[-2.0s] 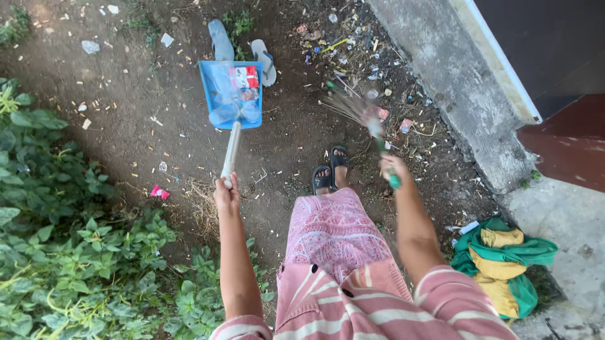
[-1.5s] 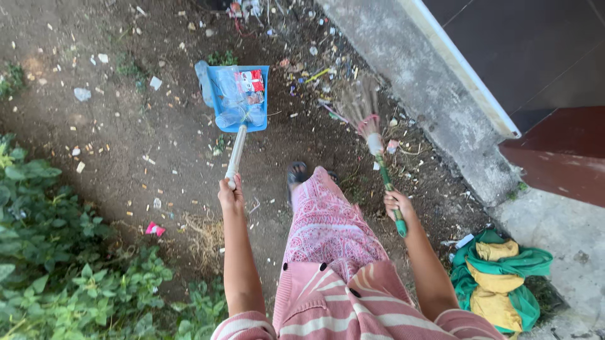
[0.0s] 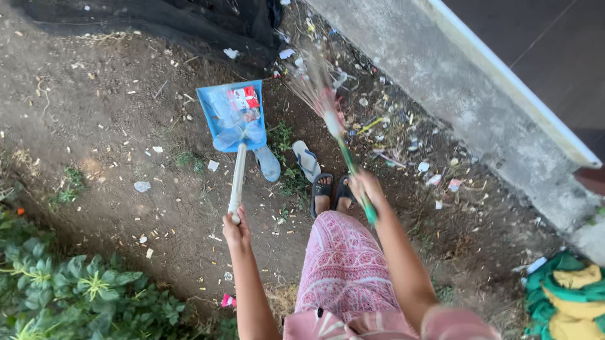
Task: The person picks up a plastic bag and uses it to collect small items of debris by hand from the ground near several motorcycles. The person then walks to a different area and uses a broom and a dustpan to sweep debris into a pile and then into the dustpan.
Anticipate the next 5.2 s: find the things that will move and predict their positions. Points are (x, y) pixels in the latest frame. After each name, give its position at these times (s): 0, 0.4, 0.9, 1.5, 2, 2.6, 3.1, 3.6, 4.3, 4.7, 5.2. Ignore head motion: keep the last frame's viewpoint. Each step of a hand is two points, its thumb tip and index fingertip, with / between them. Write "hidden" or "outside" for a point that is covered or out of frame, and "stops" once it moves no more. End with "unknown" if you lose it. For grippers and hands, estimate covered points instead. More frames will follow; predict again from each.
blue dustpan with white handle: (234, 119) (255, 112) (272, 110) (261, 122) (279, 112) (313, 111) (331, 105) (340, 92) (365, 89) (388, 93) (407, 109)
stick broom with green handle: (332, 121) (373, 113) (365, 130) (412, 169) (368, 144) (438, 205) (442, 192) (418, 172) (459, 209) (439, 162) (479, 216)
pile of wrappers and litter scraps: (369, 127) (375, 123) (389, 134) (397, 128) (416, 149) (449, 162) (467, 168) (469, 166) (480, 164) (479, 175) (491, 182)
left hand: (227, 210)/(237, 207) (241, 203)/(250, 200) (250, 199)/(259, 197) (246, 202)/(254, 200) (257, 199)/(264, 195) (279, 191)/(286, 191) (290, 184)/(296, 183) (296, 165)/(303, 165) (314, 137)/(317, 141) (329, 134)/(330, 138) (350, 140)/(348, 146)
right hand: (354, 173)/(352, 172) (389, 148)/(386, 147) (382, 187)/(380, 186) (419, 209)/(417, 207) (385, 193)/(382, 191) (444, 265)/(442, 262) (444, 232)/(441, 232) (429, 241)/(427, 246) (448, 250)/(445, 246) (429, 209)/(428, 210) (457, 261)/(457, 262)

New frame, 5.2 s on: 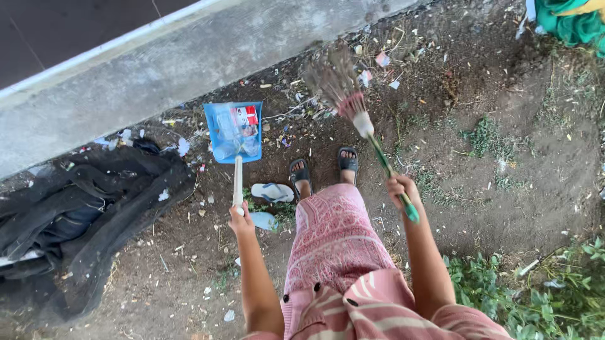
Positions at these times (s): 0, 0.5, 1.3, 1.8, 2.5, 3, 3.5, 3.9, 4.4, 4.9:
blue dustpan with white handle: (234, 133) (272, 119) (289, 121) (280, 116) (250, 136) stops
stick broom with green handle: (362, 122) (397, 124) (432, 124) (466, 73) (414, 127) (357, 137) (300, 170) (366, 146) (307, 161) (302, 174)
pile of wrappers and litter scraps: (336, 94) (364, 89) (371, 87) (341, 98) (341, 98) (332, 104) (288, 116) (292, 116) (280, 118) (267, 128)
left hand: (232, 200)/(239, 200) (266, 188)/(272, 186) (281, 182)/(284, 181) (271, 180)/(275, 178) (238, 177)/(241, 180) (235, 156)/(233, 158) (241, 157)/(239, 160) (239, 155)/(236, 156) (239, 148)/(231, 151) (241, 147)/(235, 150)
right hand: (390, 167)/(390, 168) (415, 155)/(412, 156) (445, 163)/(443, 168) (459, 107)/(456, 107) (426, 185)/(425, 177) (364, 171)/(360, 173) (328, 219)/(326, 211) (376, 203)/(378, 194) (322, 204)/(322, 203) (333, 222)/(331, 212)

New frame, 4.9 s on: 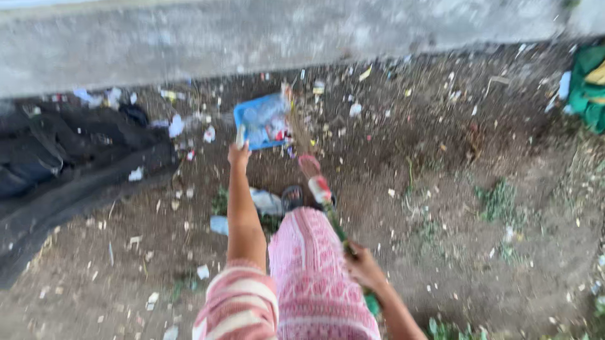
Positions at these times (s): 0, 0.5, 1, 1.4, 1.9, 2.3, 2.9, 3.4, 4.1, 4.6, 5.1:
blue dustpan with white handle: (263, 123) (260, 119) (255, 119) (255, 118) (256, 121) (241, 130) (238, 136) stops
stick broom with green handle: (319, 187) (366, 159) (295, 183) (333, 191) (317, 162) (292, 189) (305, 161) (320, 182) (292, 188) (346, 162) (261, 185)
pile of wrappers and litter scraps: (288, 123) (294, 116) (282, 113) (278, 118) (281, 122) (267, 132) (263, 138) (263, 138) (249, 145) (259, 141) (249, 140)
left hand: (250, 136)/(240, 139) (232, 136)/(230, 136) (239, 135)/(238, 141) (230, 138)/(232, 143) (238, 141)/(241, 145) (233, 155)/(234, 156) (228, 152)/(229, 155) (229, 157)/(232, 158) (235, 164)/(235, 164) (224, 166)/(223, 164) (240, 164)/(238, 163)
right hand: (344, 257)/(343, 243) (362, 218)/(363, 217) (316, 257)/(313, 244) (361, 272)/(359, 257) (323, 220)/(323, 218) (317, 256)/(317, 241) (325, 222)/(326, 208) (354, 257)/(351, 236) (325, 255)/(321, 237) (349, 217)/(349, 213) (282, 247)/(283, 233)

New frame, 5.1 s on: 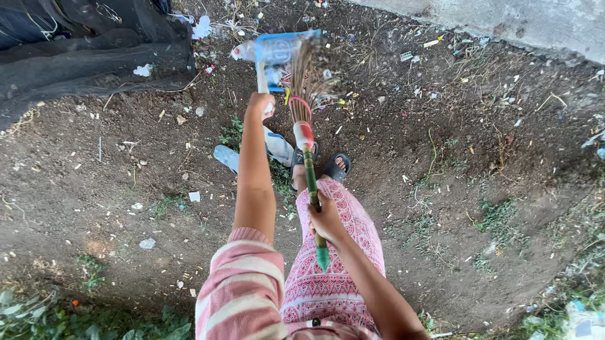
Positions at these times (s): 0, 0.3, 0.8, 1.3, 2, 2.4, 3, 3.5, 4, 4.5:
blue dustpan with white handle: (282, 63) (278, 68) (290, 83) (341, 85) (536, 146) outside outside outside outside outside
stick broom with green handle: (303, 134) (307, 144) (335, 175) (385, 212) (536, 300) outside outside outside outside outside
pile of wrappers and litter scraps: (298, 76) (292, 81) (314, 85) hidden hidden hidden hidden hidden hidden hidden
left hand: (276, 100)/(274, 98) (268, 116)/(266, 115) (281, 160)/(280, 157) (316, 164)/(315, 164) (469, 188)/(464, 181) (592, 239)/(585, 229) outside outside outside outside
right hand: (308, 208)/(311, 193) (311, 220)/(316, 201) (348, 273)/(358, 245) (385, 324)/(399, 291) outside outside outside outside outside outside

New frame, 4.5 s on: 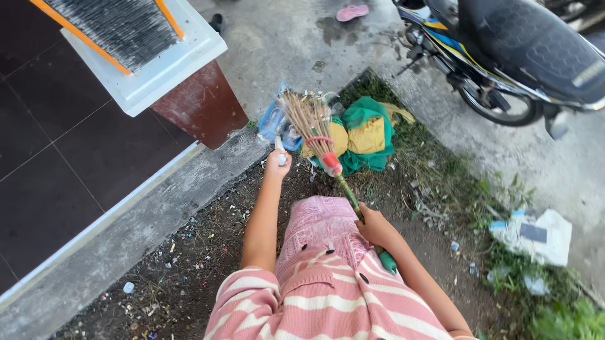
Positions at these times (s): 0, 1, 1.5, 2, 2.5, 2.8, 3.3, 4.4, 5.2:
blue dustpan with white handle: (281, 123) (258, 34) (250, 43) (245, 66) (236, 65) (232, 56) (234, 53) (234, 63) (241, 63)
stick broom with green handle: (330, 162) (291, 27) (271, 16) (247, 30) (232, 39) (228, 31) (237, 28) (228, 31) (229, 28)
pile of wrappers and litter scraps: hidden outside outside (233, 22) hidden hidden hidden hidden hidden
left hand: (284, 147)/(283, 145) (255, 4)/(254, 7) outside/(240, 0) (226, 22)/(224, 23) (204, 13)/(206, 19) (196, 4)/(199, 12) (188, 0)/(192, 10) outside/(217, 11) outside
right hand: (355, 221)/(358, 209) (301, 32)/(305, 28) (274, 4)/(275, 5) (234, 4)/(235, 5) (201, 21)/(204, 27) (196, 9)/(204, 21) (206, 10)/(205, 13) outside outside

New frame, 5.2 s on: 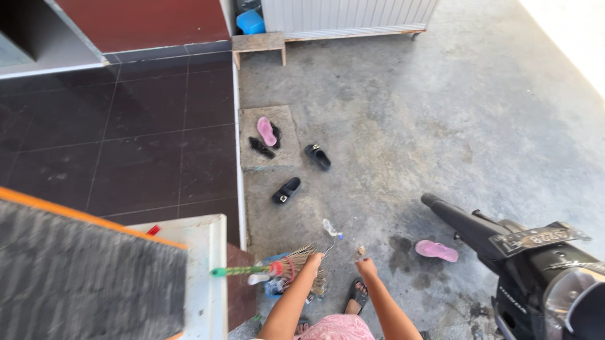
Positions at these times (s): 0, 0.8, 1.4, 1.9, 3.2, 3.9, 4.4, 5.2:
left hand: (327, 250)/(326, 255) (374, 204)/(362, 200) (386, 127)/(377, 127) (416, 90)/(408, 93) (477, 4)/(470, 10) outside outside outside
right hand: (351, 255)/(363, 251) (409, 207)/(416, 209) (426, 134)/(431, 142) (463, 106)/(465, 118) (521, 15)/(522, 29) outside/(572, 7) outside outside

